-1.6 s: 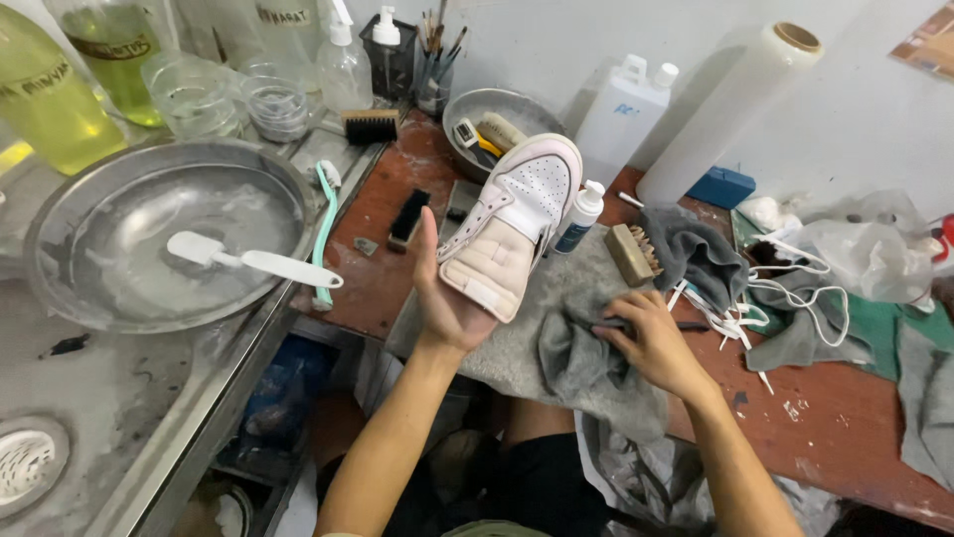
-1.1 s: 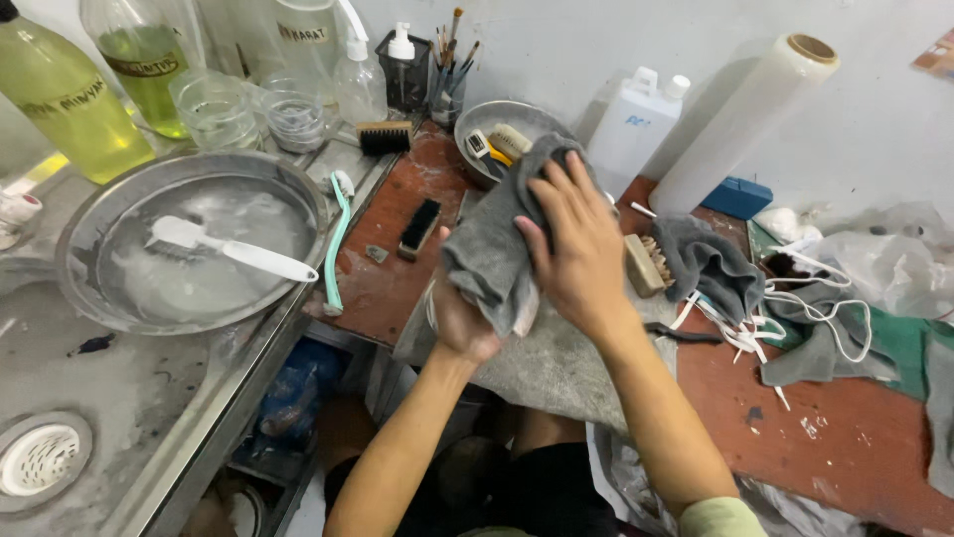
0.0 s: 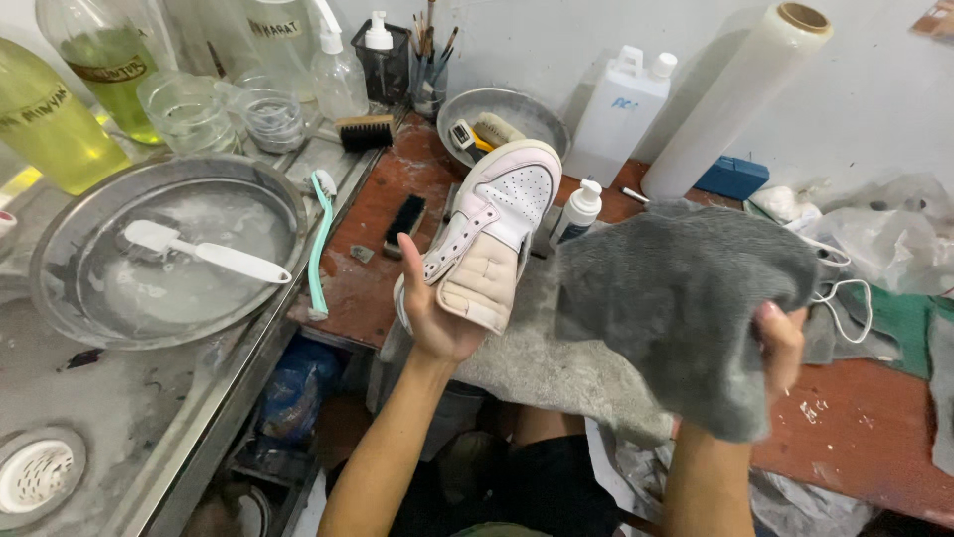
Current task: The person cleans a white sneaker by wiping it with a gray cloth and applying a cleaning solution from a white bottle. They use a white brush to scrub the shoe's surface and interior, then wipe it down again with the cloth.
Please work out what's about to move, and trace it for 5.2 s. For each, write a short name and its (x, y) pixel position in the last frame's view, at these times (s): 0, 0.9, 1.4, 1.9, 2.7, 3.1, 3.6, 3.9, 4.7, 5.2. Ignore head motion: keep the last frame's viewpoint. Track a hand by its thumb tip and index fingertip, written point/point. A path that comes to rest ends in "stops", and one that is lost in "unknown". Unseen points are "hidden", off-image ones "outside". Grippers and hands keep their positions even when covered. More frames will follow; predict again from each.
white and pink sneaker: (489, 234) (471, 198) (455, 208) (521, 235) (549, 279) (517, 261) (539, 298) (540, 297) (528, 314) (500, 330)
gray wiping cloth: (686, 306) (484, 328) (482, 392) (522, 319) (592, 319) (484, 482) (560, 328) stops
left hand: (397, 240)/(469, 249) (443, 279)/(449, 248) (367, 261)/(420, 247) (478, 317)/(447, 290) (446, 258)/(520, 302) (409, 212)/(459, 283) (470, 202)/(509, 258) (470, 213)/(520, 251) (506, 278)/(502, 256) (460, 288)/(472, 250)
right hand: (697, 338)/(702, 299) (461, 373)/(484, 298) (516, 412)/(480, 385) (568, 376)/(549, 323) (608, 325)/(620, 333) (517, 416)/(525, 410) (597, 395)/(636, 232) (574, 363)/(633, 277) (545, 403)/(609, 351) (540, 402)/(541, 356)

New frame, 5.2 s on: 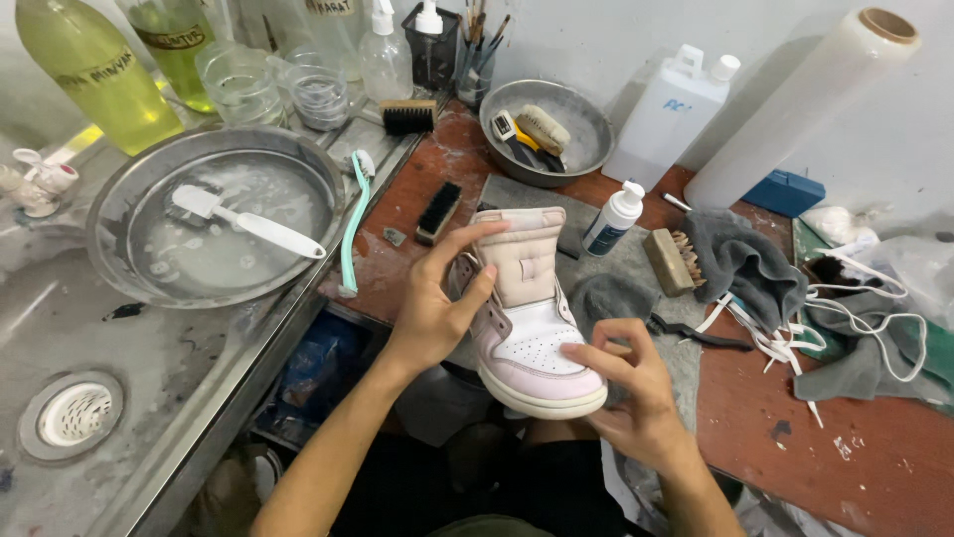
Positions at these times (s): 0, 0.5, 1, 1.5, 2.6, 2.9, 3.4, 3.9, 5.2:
white and pink sneaker: (531, 321) (508, 298) (503, 268) (501, 289) (512, 348) (512, 300) (514, 297) (518, 301) (511, 271)
long-handled white brush: (246, 222) (246, 222) (234, 221) (20, 232) (395, 172) (662, 238) (636, 227) (620, 210) (286, 164)
left hand: (496, 273)/(511, 236) (501, 314)/(513, 281) (488, 326)/(495, 296) (501, 301)/(510, 270) (446, 275)/(432, 262) (512, 278)/(514, 284) (527, 286)/(531, 286) (525, 288)/(528, 284) (483, 276)/(486, 271)
right hand: (562, 397)/(570, 351) (551, 408)/(540, 358) (273, 259)/(242, 217) (115, 299)/(109, 270) (414, 245)/(426, 193) (659, 211)/(635, 193) (551, 325)/(546, 293) (554, 319)/(548, 289) (283, 250)/(284, 239)

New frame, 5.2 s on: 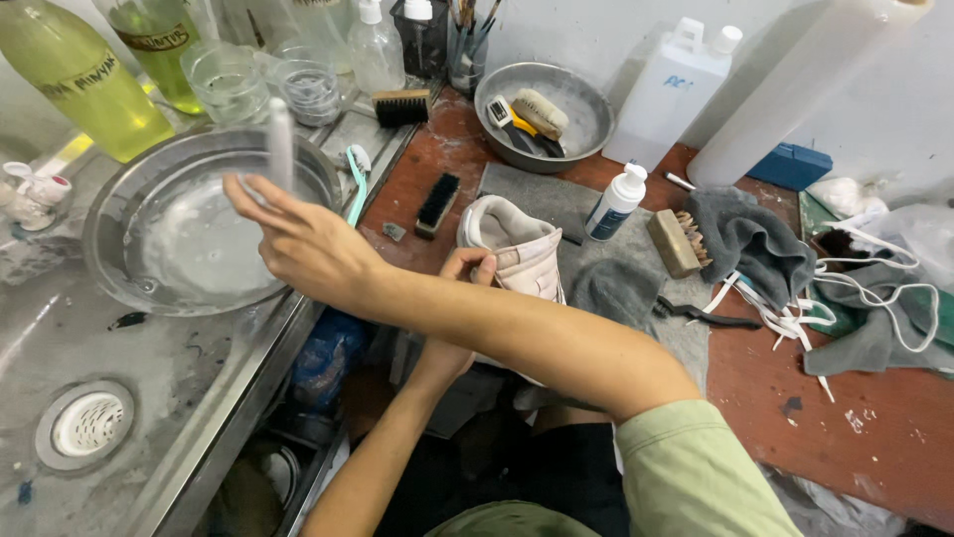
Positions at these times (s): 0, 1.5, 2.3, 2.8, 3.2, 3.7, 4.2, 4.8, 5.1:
white and pink sneaker: (513, 261) (521, 297) (519, 290) (527, 289) (519, 245) (501, 300) stops
gray wiping cloth: (614, 298) (556, 243) (644, 310) stops
long-handled white brush: (279, 164) (256, 213) stops
small white pump bottle with dark label: (616, 203) (616, 203) (616, 203) (616, 203) (616, 203) (616, 203) (583, 197) (554, 211) (588, 191)
left hand: (485, 267)/(488, 262) (500, 313)/(485, 274) (518, 363)/(537, 333) (494, 297)/(504, 288) (575, 307)/(572, 272) (496, 262)/(507, 224) (510, 209)/(499, 179) (500, 201)/(506, 197) (498, 201)/(505, 202)
right hand: (281, 252)/(282, 240) (502, 280)/(514, 277) (635, 274)/(627, 256) (585, 371)/(593, 298) (586, 186)/(573, 194) (583, 192)/(646, 140) (571, 215)/(566, 155) (548, 237)/(530, 201) (574, 213)/(592, 136)

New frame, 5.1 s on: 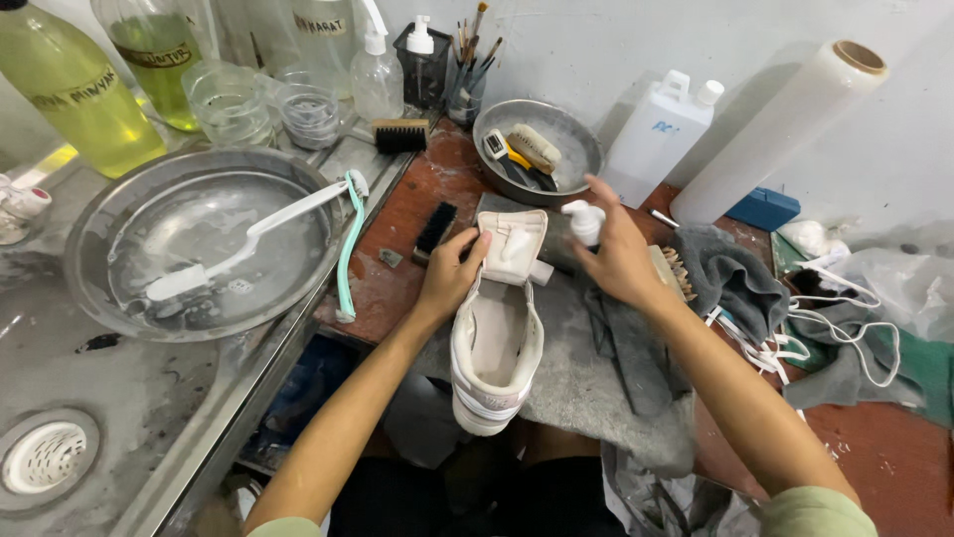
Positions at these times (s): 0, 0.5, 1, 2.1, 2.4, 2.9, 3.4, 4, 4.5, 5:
long-handled white brush: (252, 236) (252, 236) (204, 235) (597, 199) (641, 185) (605, 158) (600, 154) (560, 139) (547, 159) (560, 194)
small white pump bottle with dark label: (584, 228) (613, 212) stops
left hand: (497, 234)/(502, 234) (498, 233)/(499, 230) (500, 220)/(498, 226) (521, 218)/(510, 254) (515, 216)/(507, 249) (512, 221)/(506, 258) (511, 220)/(508, 258) (503, 218)/(513, 254) (501, 215)/(520, 244) (500, 214)/(514, 241)
right hand: (569, 247)/(588, 176) (462, 189)/(474, 157) (230, 233)/(231, 222) (576, 153)/(576, 125) (567, 270)/(552, 249) (535, 268)/(540, 249) (537, 264)/(541, 248) (511, 263)/(515, 241) (513, 282)/(504, 259) (524, 299)/(526, 280)

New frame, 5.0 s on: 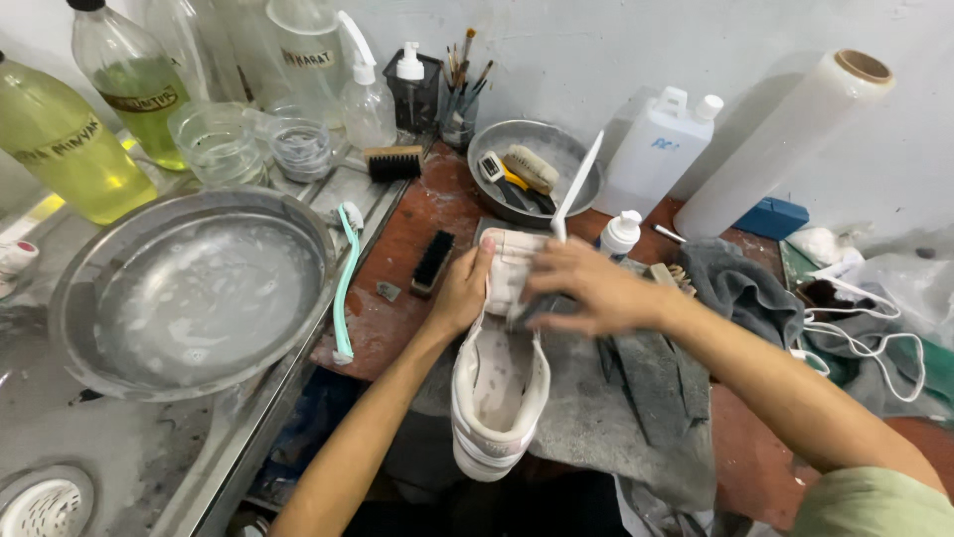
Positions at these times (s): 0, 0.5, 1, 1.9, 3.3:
long-handled white brush: (560, 221) (525, 211) (552, 163) (603, 176) (559, 185)
left hand: (499, 242)/(515, 268) (499, 242)/(517, 273) (492, 241)/(518, 266) (501, 245)/(526, 246) (512, 248)/(530, 255)
right hand: (527, 332)/(529, 311) (511, 326)/(503, 305) (504, 288)/(503, 263) (533, 299)/(540, 276) (520, 309)/(519, 288)

